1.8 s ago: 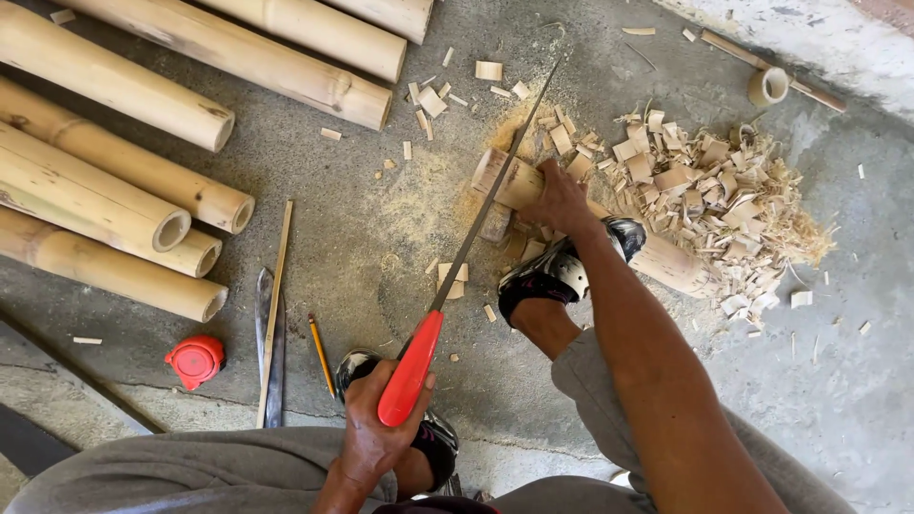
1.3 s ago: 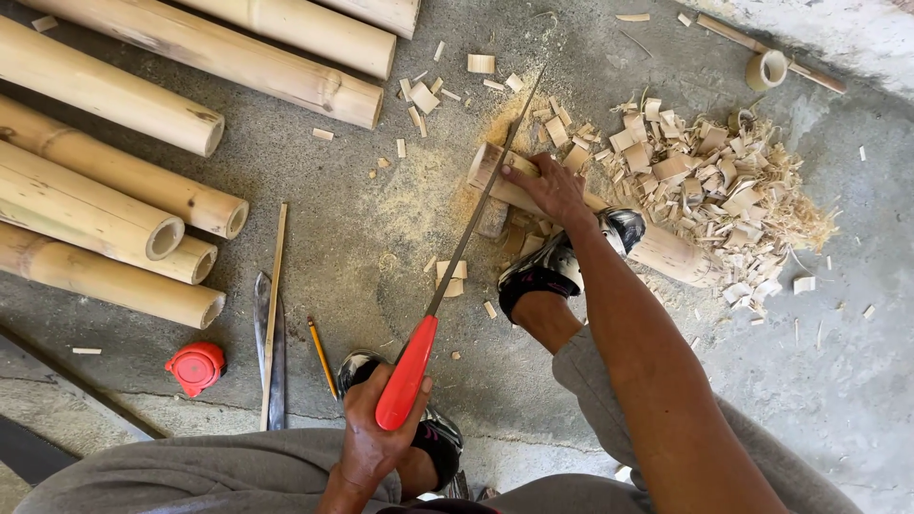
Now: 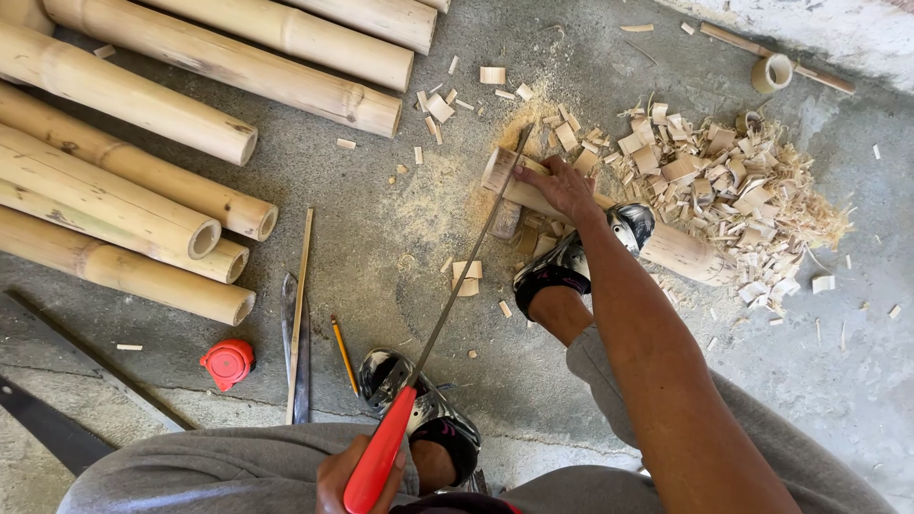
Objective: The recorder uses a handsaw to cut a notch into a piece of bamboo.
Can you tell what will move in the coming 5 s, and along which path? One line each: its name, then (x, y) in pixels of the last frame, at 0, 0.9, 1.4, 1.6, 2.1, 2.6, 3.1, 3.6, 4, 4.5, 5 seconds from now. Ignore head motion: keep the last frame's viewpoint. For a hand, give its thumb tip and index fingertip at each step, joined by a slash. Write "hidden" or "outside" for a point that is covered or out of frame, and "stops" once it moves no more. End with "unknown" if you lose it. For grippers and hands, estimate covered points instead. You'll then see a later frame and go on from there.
handsaw with red handle: (426, 354) (477, 242) (457, 283) (484, 242) (443, 310) (458, 281) (473, 239) (475, 240) (462, 279) (474, 230) (431, 336)
left hand: (403, 450)/(392, 439) (460, 325)/(447, 327) (442, 362)/(434, 357) (470, 315)/(460, 309) (426, 400)/(413, 396) (441, 370)/(428, 369) (454, 326)/(443, 326) (459, 319)/(449, 319) (441, 362)/(431, 359) (464, 298)/(453, 303) (414, 421)/(404, 409)
right hand: (515, 174)/(541, 172) (515, 172)/(541, 171) (513, 173)/(537, 176) (514, 182)/(539, 168) (528, 220)/(552, 174) (528, 221)/(552, 177) (532, 219)/(553, 178) (533, 221)/(551, 175) (526, 221)/(551, 178) (524, 220)/(551, 176) (541, 214)/(551, 178)

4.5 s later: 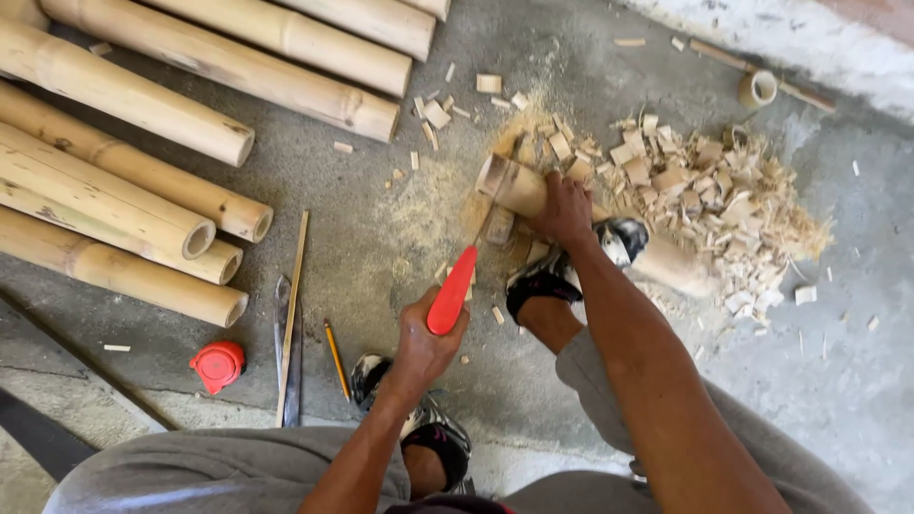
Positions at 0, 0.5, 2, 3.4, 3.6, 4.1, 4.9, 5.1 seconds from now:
handsaw with red handle: (477, 237) (433, 341) (426, 336) (452, 262) (431, 327) (422, 343) (474, 246) (438, 328)
left hand: (466, 304)/(455, 309) (415, 426)/(405, 414) (399, 429)/(395, 415) (426, 349)/(418, 350) (409, 420)/(399, 414) (400, 431)/(393, 420) (458, 325)/(448, 329) (420, 424)/(411, 409)

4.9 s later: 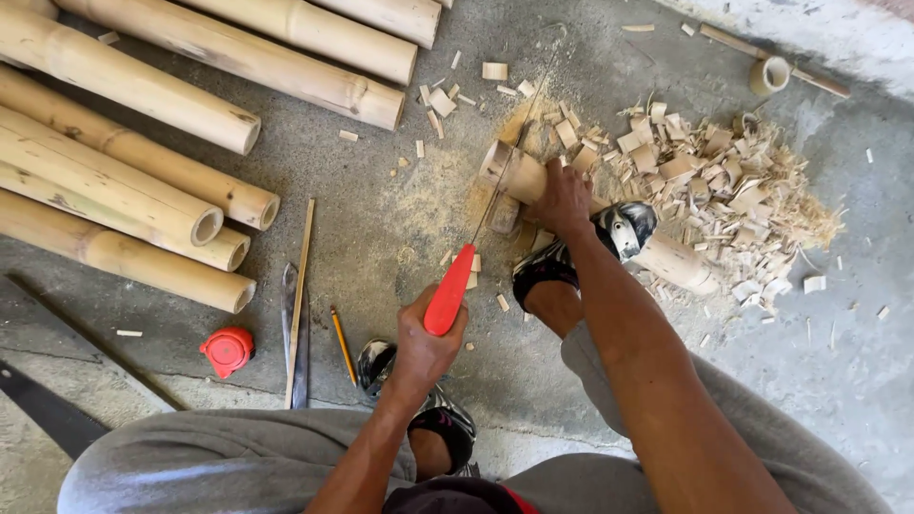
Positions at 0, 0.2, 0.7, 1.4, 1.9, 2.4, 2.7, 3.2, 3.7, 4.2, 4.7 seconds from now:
handsaw with red handle: (477, 233) (441, 314) (440, 322) (459, 286) (478, 225) (461, 286) (456, 285) (465, 277) (471, 256) (470, 239) (471, 238)
left hand: (461, 311)/(451, 316) (423, 410)/(414, 395) (426, 401)/(416, 392) (441, 370)/(431, 364) (464, 296)/(454, 301) (444, 375)/(434, 365) (439, 378)/(428, 372) (446, 368)/(438, 363) (455, 351)/(447, 343) (456, 335)/(448, 331) (459, 322)/(451, 322)

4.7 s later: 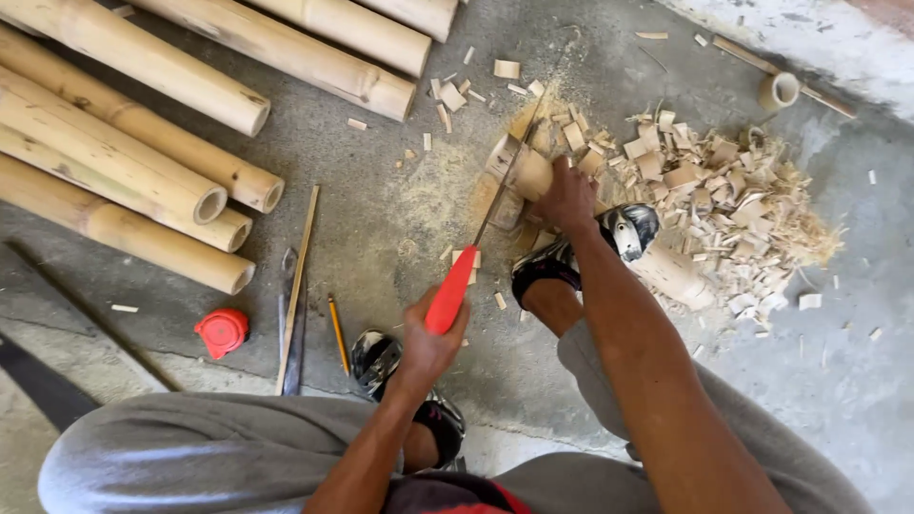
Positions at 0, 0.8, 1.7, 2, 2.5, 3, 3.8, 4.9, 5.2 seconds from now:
handsaw with red handle: (480, 231) (482, 227) (467, 263) (463, 276) (479, 236) (492, 219) (485, 237) (477, 263) (470, 241)
short notched bamboo piece: (536, 176) (541, 189) (551, 181) (551, 179) (555, 165) (547, 183) stops
left hand: (463, 313)/(455, 313) (462, 300)/(448, 304) (438, 352)/(426, 354) (429, 372)/(417, 376) (440, 336)/(434, 327) (465, 292)/(456, 294) (458, 320)/(448, 320) (452, 342)/(442, 342) (445, 325)/(435, 319)
right hand: (533, 218)/(553, 177) (537, 217)/(568, 171) (550, 216)/(575, 173) (549, 214)/(574, 175) (545, 210)/(579, 159) (547, 206)/(576, 164) (543, 216)/(566, 174) stops

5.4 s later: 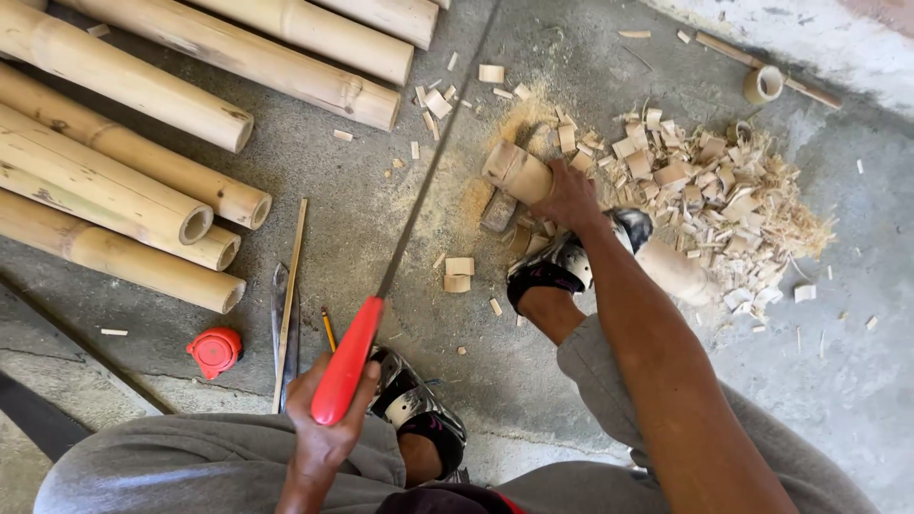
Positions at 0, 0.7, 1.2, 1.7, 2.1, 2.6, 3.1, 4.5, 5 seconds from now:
handsaw with red handle: (391, 268) (430, 278) (451, 274) (423, 348) (461, 276) (470, 259) (467, 269) (455, 274) (455, 276)
left hand: (376, 367)/(366, 363) (399, 369)/(387, 365) (423, 366)/(415, 357) (395, 441)/(385, 436) (439, 372)/(429, 372) (456, 340)/(445, 342) (450, 350)/(438, 354) (437, 364)/(422, 366) (438, 365)/(425, 364)
right hand: (534, 216)/(550, 169) (536, 218)/(550, 172) (527, 216)/(550, 171) (526, 216)/(545, 174) (531, 218)/(546, 173) (525, 215)/(545, 162) (527, 215)/(543, 171) (523, 219)/(540, 172) (514, 178)/(536, 167)

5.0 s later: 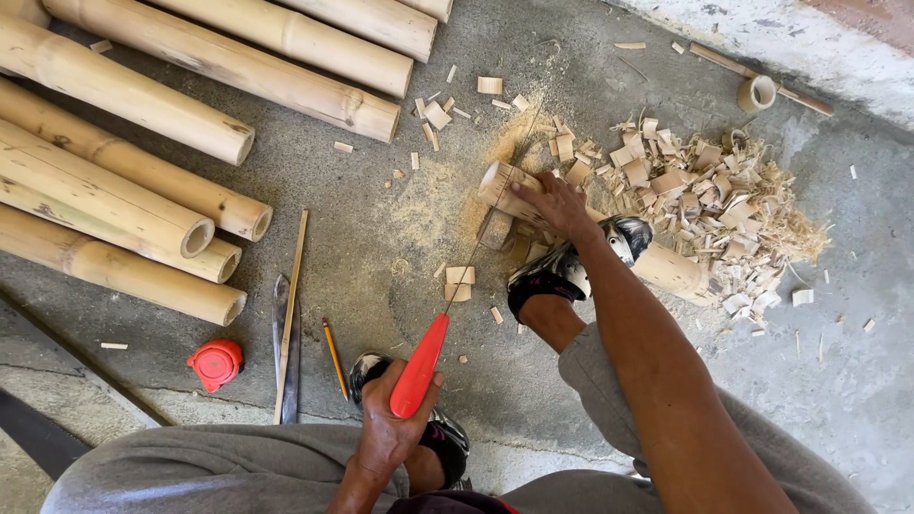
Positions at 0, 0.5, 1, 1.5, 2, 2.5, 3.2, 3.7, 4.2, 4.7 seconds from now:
handsaw with red handle: (457, 288) (461, 288) (448, 315) (433, 344) (462, 273) (485, 224) (472, 257) (451, 302) (426, 338) (426, 350)
left hand: (440, 378)/(427, 376) (441, 381)/(426, 385) (426, 406)/(413, 403) (411, 432)/(401, 425) (443, 357)/(435, 352) (469, 289)/(458, 291) (452, 331)/(441, 334) (431, 381)/(423, 375) (408, 417)/(400, 408) (405, 438)/(397, 426)
right hand: (514, 190)/(534, 180) (515, 184)/(535, 180) (513, 183)/(534, 181) (512, 185)/(534, 183) (511, 184)/(534, 181) (509, 187)/(535, 180) (529, 229)/(549, 189) stops

